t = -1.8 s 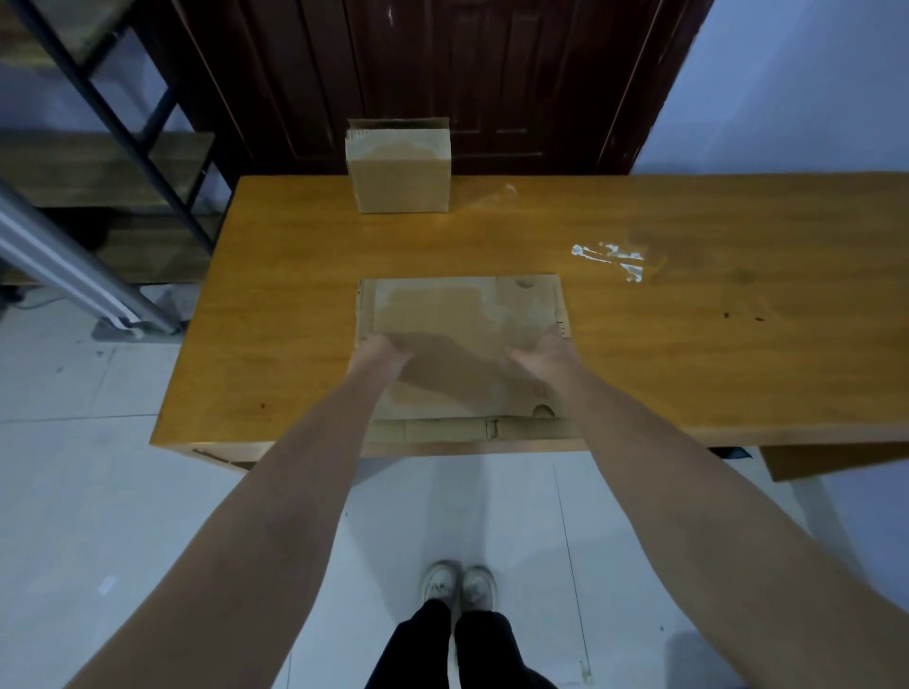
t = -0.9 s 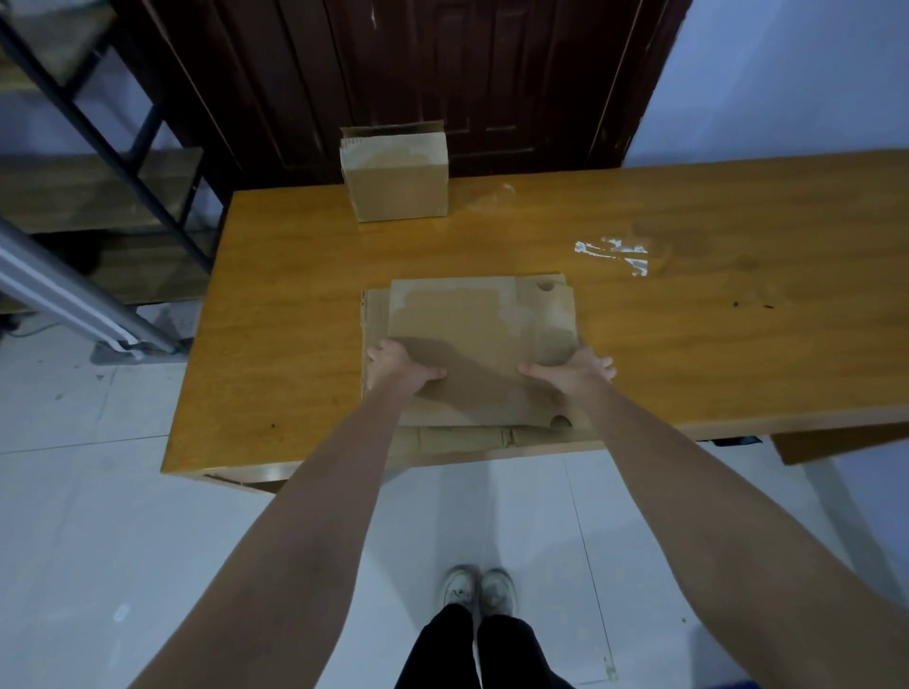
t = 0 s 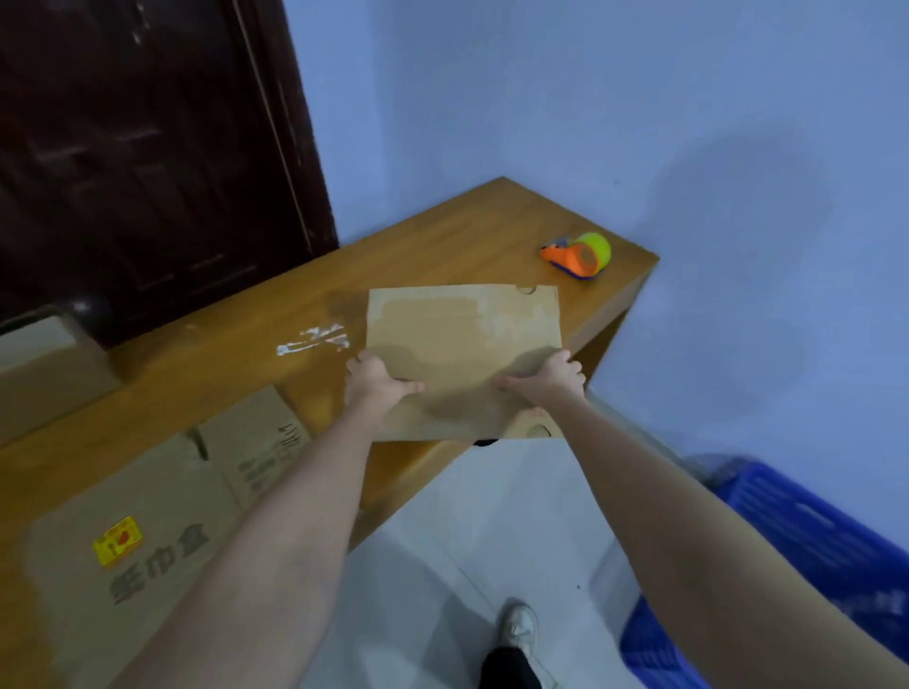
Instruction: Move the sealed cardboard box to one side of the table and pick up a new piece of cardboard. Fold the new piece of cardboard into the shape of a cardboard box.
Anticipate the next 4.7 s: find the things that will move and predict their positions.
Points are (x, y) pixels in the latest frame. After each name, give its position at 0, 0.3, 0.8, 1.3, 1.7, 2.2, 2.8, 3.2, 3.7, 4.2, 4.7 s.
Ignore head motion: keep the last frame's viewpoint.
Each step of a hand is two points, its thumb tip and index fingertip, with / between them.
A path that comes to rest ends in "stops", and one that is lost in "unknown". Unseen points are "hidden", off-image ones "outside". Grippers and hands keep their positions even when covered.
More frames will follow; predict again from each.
plain brown folding cardboard box: (463, 361) (533, 332) (524, 291) (488, 264) (478, 255) (472, 229) (474, 220) (488, 224) (487, 226) (495, 220) (496, 219)
left hand: (427, 385)/(365, 357) (500, 353)/(442, 329) (494, 309)/(444, 298) (465, 282)/(415, 280) (461, 276)/(409, 281) (460, 252)/(417, 260) (467, 235)/(417, 228) (460, 248)/(438, 229) (438, 219)/(429, 226) (445, 209)/(429, 227) (450, 208)/(428, 213)
right hand: (493, 375)/(563, 356) (564, 347)/(626, 331) (551, 300)/(599, 282) (513, 265)/(549, 246) (502, 253)/(524, 235) (504, 227)/(504, 202) (515, 230)/(495, 199) (525, 236)/(506, 219) (517, 203)/(506, 205) (519, 173)/(506, 196) (515, 178)/(506, 192)

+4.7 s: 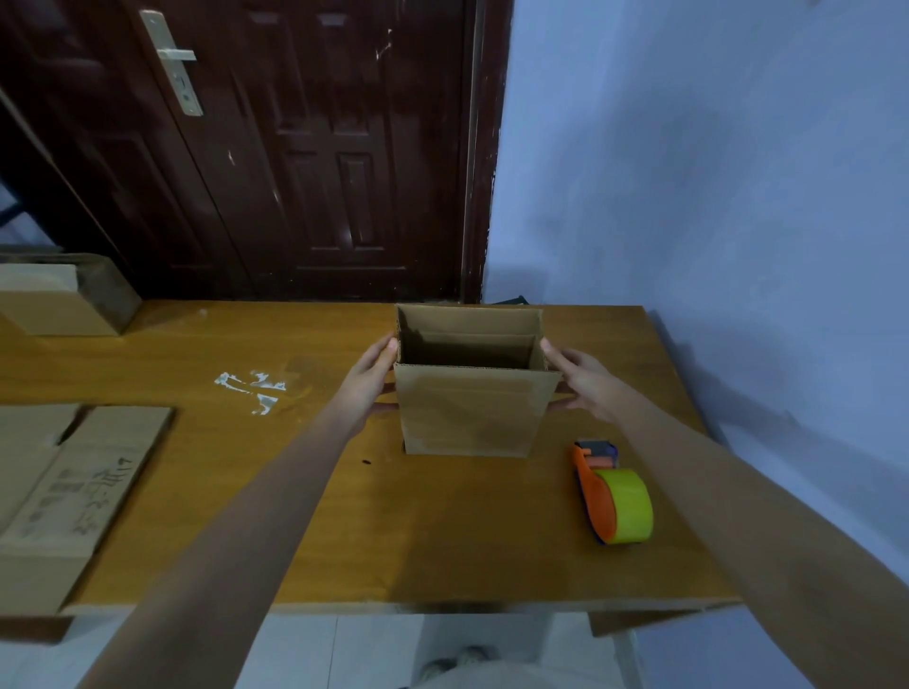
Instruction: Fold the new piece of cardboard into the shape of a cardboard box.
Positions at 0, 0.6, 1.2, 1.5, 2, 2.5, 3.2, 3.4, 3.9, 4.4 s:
left hand: (396, 343)/(389, 331) (399, 331)/(408, 321) (428, 372)/(412, 300) (434, 364)/(413, 304) (386, 327)/(375, 300) (405, 346)/(393, 350) (411, 358)/(396, 353) (412, 361)/(396, 356) (413, 363)/(396, 356) (404, 368)/(406, 357)
right hand: (537, 344)/(545, 349) (535, 348)/(539, 325) (544, 348)/(536, 332) (531, 353)/(538, 350) (526, 356)/(531, 355) (527, 357)/(534, 357) (526, 358)/(536, 356) (525, 359)/(534, 355) (526, 359)/(536, 352) (544, 395)/(545, 369)

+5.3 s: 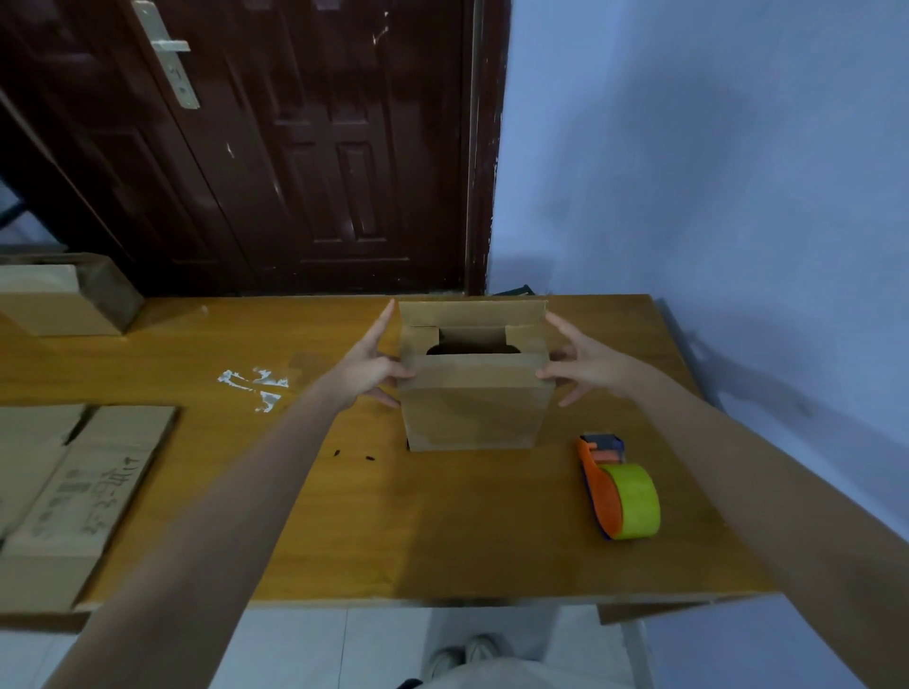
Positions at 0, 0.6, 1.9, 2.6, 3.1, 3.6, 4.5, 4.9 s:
plain brown folding cardboard box: (473, 379) (475, 386) (473, 357) (464, 423) (462, 420) (466, 418) (472, 418) (476, 440)
left hand: (417, 373)/(395, 301) (413, 369)/(415, 343) (405, 351)/(396, 330) (395, 486)/(379, 440) (396, 480)/(389, 454) (403, 474)/(393, 465) (411, 484)/(398, 444) (394, 508)/(400, 463)
right hand: (534, 379)/(541, 308) (541, 360)/(537, 336) (540, 350)/(542, 329) (529, 477)/(538, 448) (526, 425)/(539, 432) (518, 443)/(528, 445) (522, 478)/(543, 435) (525, 503)/(538, 447)

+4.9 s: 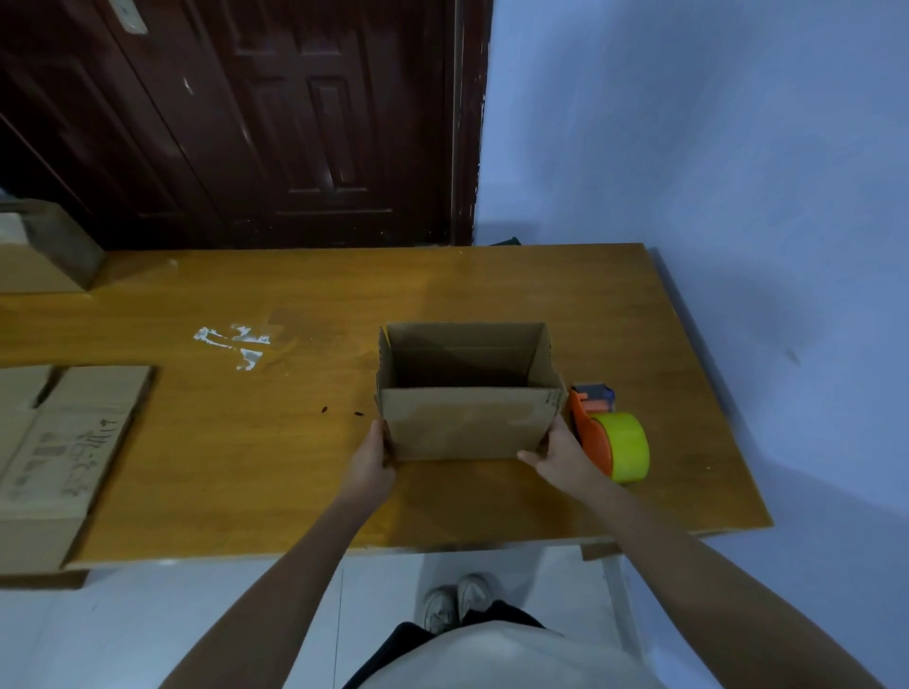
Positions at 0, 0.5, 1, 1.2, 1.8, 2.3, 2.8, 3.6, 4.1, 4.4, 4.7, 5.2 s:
plain brown folding cardboard box: (467, 393) (463, 385) (466, 393) (468, 387) (478, 384) (481, 381) (481, 383) (480, 387) stops
left hand: (386, 462)/(390, 418) (367, 363)/(383, 368) (369, 363)/(382, 370) (373, 361)/(385, 363) (425, 365)/(396, 333) (394, 347)/(402, 336) (415, 377)/(411, 354) (428, 393)/(417, 353) (408, 357)/(418, 354) (402, 371)/(414, 361) (412, 383)/(409, 356) (416, 389)/(380, 326)
right hand: (517, 453)/(529, 399) (517, 447)/(515, 401) (542, 411)/(529, 407) (555, 376)/(552, 385) (540, 369)/(542, 367) (557, 347)/(554, 356) (560, 374)/(556, 362) (547, 375)/(547, 372) (539, 378)/(554, 370) (540, 373)/(552, 357) (551, 380)/(546, 373) (539, 393)/(566, 324)

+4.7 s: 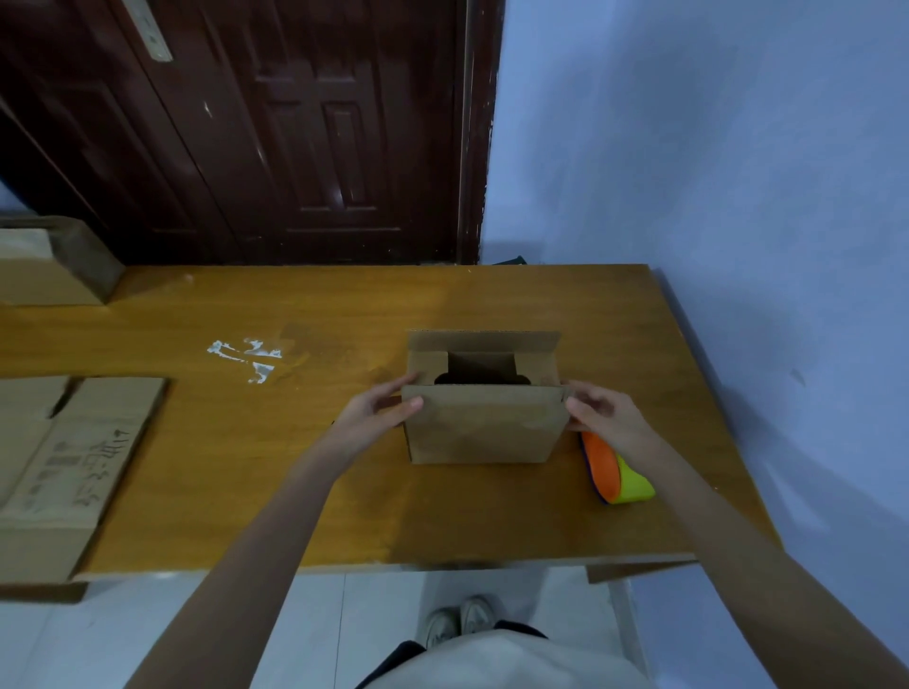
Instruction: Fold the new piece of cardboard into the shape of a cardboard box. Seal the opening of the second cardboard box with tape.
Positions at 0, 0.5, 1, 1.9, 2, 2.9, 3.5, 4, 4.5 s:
plain brown folding cardboard box: (483, 399) (486, 406) (485, 408) (495, 408) (497, 407) (510, 407) (498, 409) (488, 410) (485, 407)
blue and orange tape dispenser with yellow roll: (615, 462) (615, 462) (615, 462) (615, 462) (615, 462) (633, 458) (686, 375) (546, 336) (507, 336)
left hand: (423, 398)/(420, 371) (426, 404)/(392, 342) (424, 397)/(418, 378) (460, 428)/(439, 401) (465, 419)/(448, 378) (468, 413)/(456, 391) (455, 393)/(465, 384) (472, 389)/(468, 395) (447, 350)/(467, 369)
right hand: (559, 396)/(554, 390) (547, 410)/(574, 342) (550, 407)/(547, 374) (521, 428)/(528, 375) (551, 431)/(562, 379) (613, 502)/(615, 486) (646, 359)/(641, 354) (609, 265)/(583, 267) (548, 317)/(575, 308)

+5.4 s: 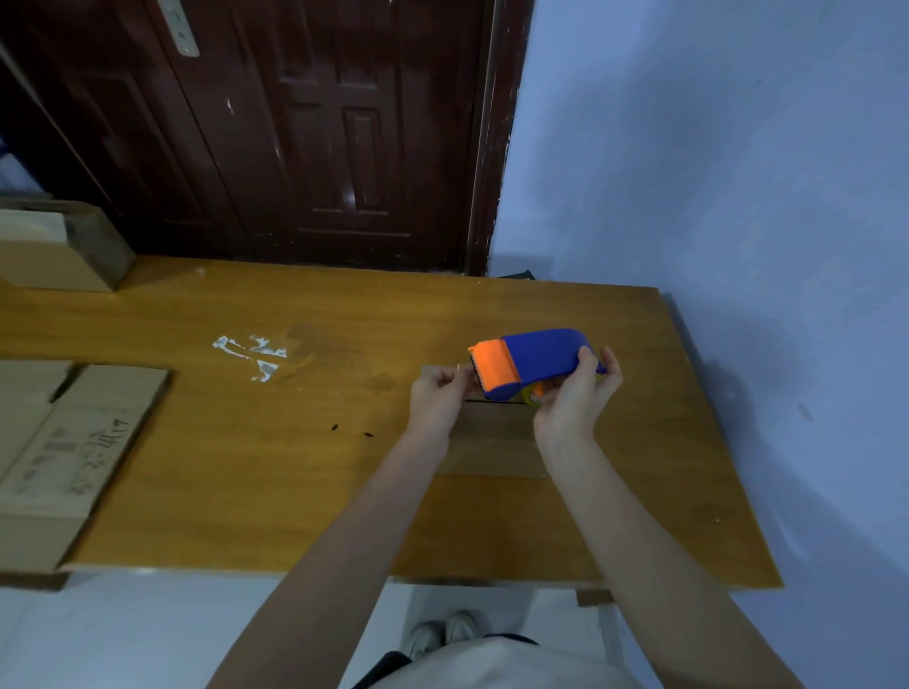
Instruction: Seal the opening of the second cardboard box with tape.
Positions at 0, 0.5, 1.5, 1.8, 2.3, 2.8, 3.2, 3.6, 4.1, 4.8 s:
blue and orange tape dispenser with yellow roll: (537, 364) (534, 359) (517, 365) (511, 374) (545, 364) (532, 380) (525, 371) (522, 367) (523, 370) (534, 368)
left hand: (464, 370)/(469, 380) (465, 375)/(463, 380) (419, 365)/(428, 382) (414, 369)/(420, 383) (419, 371)/(424, 386) (421, 371)/(424, 385) (419, 373)/(415, 394) (418, 388)/(410, 409) (410, 410)/(401, 392) (493, 432)/(455, 378)
right hand: (577, 350)/(596, 347) (543, 336)/(585, 342) (528, 339)/(574, 344) (519, 351)/(570, 350) (555, 339)/(607, 340) (519, 369)/(578, 355) (494, 370)/(545, 346) (487, 365)/(534, 329) (487, 364)/(531, 328) (513, 351)/(567, 324)

